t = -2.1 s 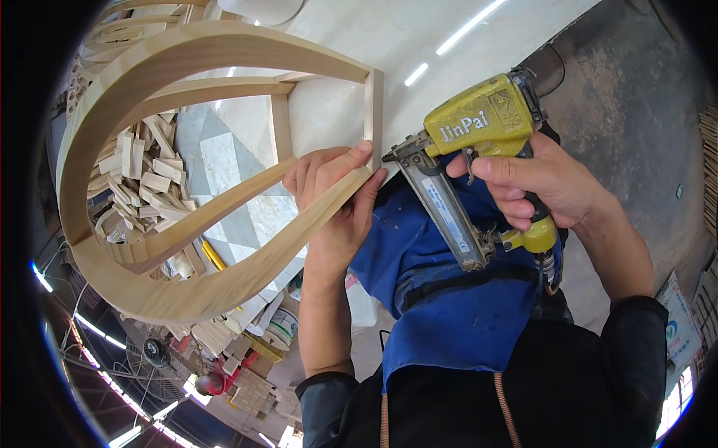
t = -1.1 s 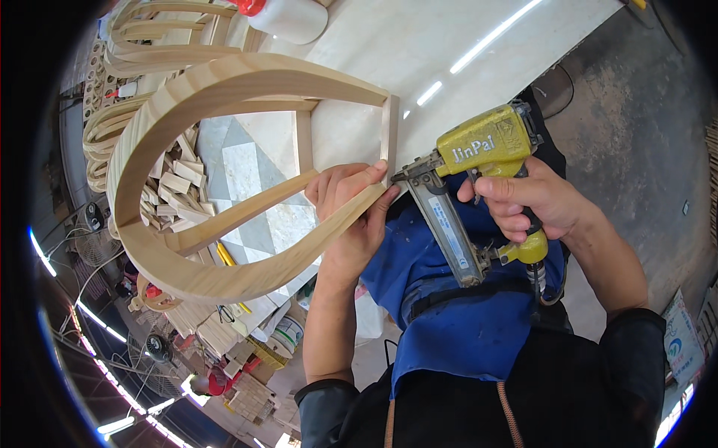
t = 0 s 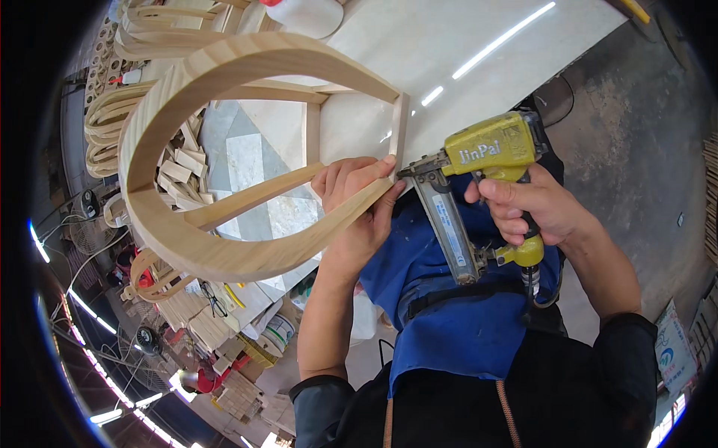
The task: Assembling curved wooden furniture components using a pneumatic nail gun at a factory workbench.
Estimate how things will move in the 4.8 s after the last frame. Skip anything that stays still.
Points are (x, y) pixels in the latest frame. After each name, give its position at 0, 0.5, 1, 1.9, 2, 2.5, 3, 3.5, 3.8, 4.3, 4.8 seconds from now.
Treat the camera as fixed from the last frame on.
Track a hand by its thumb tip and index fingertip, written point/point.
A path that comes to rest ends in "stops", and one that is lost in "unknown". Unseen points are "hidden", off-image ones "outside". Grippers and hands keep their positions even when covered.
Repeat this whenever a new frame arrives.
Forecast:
arched wooden frame: (258, 159) (281, 148) (276, 168) (266, 175) (264, 174) (263, 175) (265, 171) (269, 171) (271, 167) (261, 178) (259, 186)
yellow pneumatic nail gun: (494, 174) (512, 79) (489, 23) (488, 30) (488, 30) (488, 30) (488, 30) (488, 30) (488, 30) (482, 32) (518, 110)
left hand: (400, 184)/(396, 162) (395, 189)/(393, 170) (371, 201)/(374, 171) (381, 131)/(388, 103) (380, 129)/(387, 102) (389, 139)/(387, 100) (388, 143)/(383, 102) (386, 152)/(382, 106) (391, 151)/(384, 105) (399, 135)/(394, 100) (405, 130)/(402, 108)
right hand: (479, 185)/(468, 198) (537, 90)/(525, 56) (504, 35)/outside (401, 184)/(389, 165) (398, 187)/(388, 169) (394, 188)/(387, 172) (393, 186)/(381, 169) (389, 190)/(380, 176) (397, 194)/(386, 178) (513, 48)/(490, 16) (523, 109)/(513, 93)

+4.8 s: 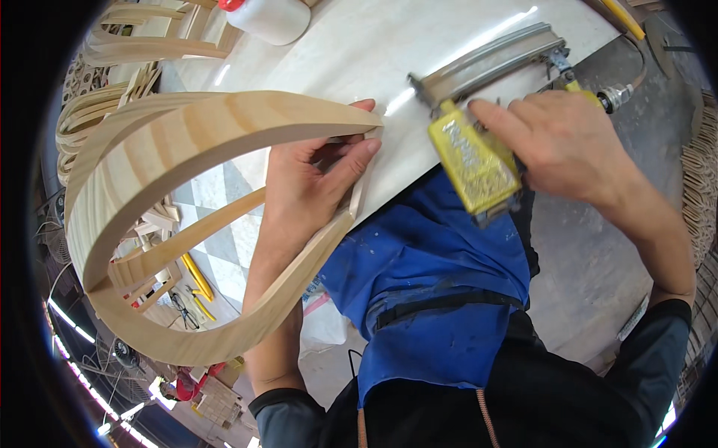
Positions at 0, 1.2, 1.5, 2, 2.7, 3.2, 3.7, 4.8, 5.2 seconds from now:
arched wooden frame: (219, 213) (224, 205) (224, 206) (226, 212) (234, 198) (256, 178) (303, 121) (326, 147) (149, 171)
yellow pneumatic nail gun: (499, 129) (486, 165) (487, 165) (487, 164) (482, 76) (428, 0) stops
left hand: (374, 149)/(371, 124) (374, 150)/(374, 124) (374, 150)/(374, 128) (378, 152)/(375, 125) (374, 153)/(372, 128) (352, 142)/(358, 123) (327, 158)/(336, 134) (352, 219)/(353, 216) (190, 195)/(201, 191)
right hand: (505, 127)/(495, 110) (485, 162)/(475, 147) (483, 163)/(480, 149) (485, 163)/(475, 145) (489, 91)/(464, 61) (461, 42)/outside (477, 37)/outside (477, 30)/outside (478, 36)/outside

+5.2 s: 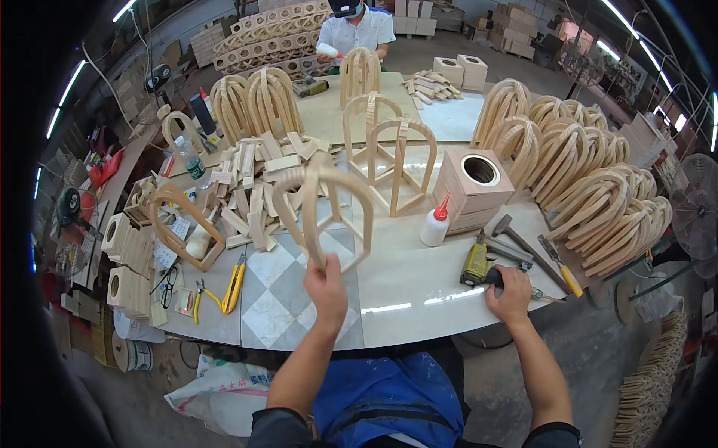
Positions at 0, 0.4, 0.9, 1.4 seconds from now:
arched wooden frame: (323, 218) (370, 166) (410, 153) (415, 155)
left hand: (334, 258)/(338, 262) (374, 193)/(376, 202) (418, 178)/(420, 185) (414, 199)/(403, 179)

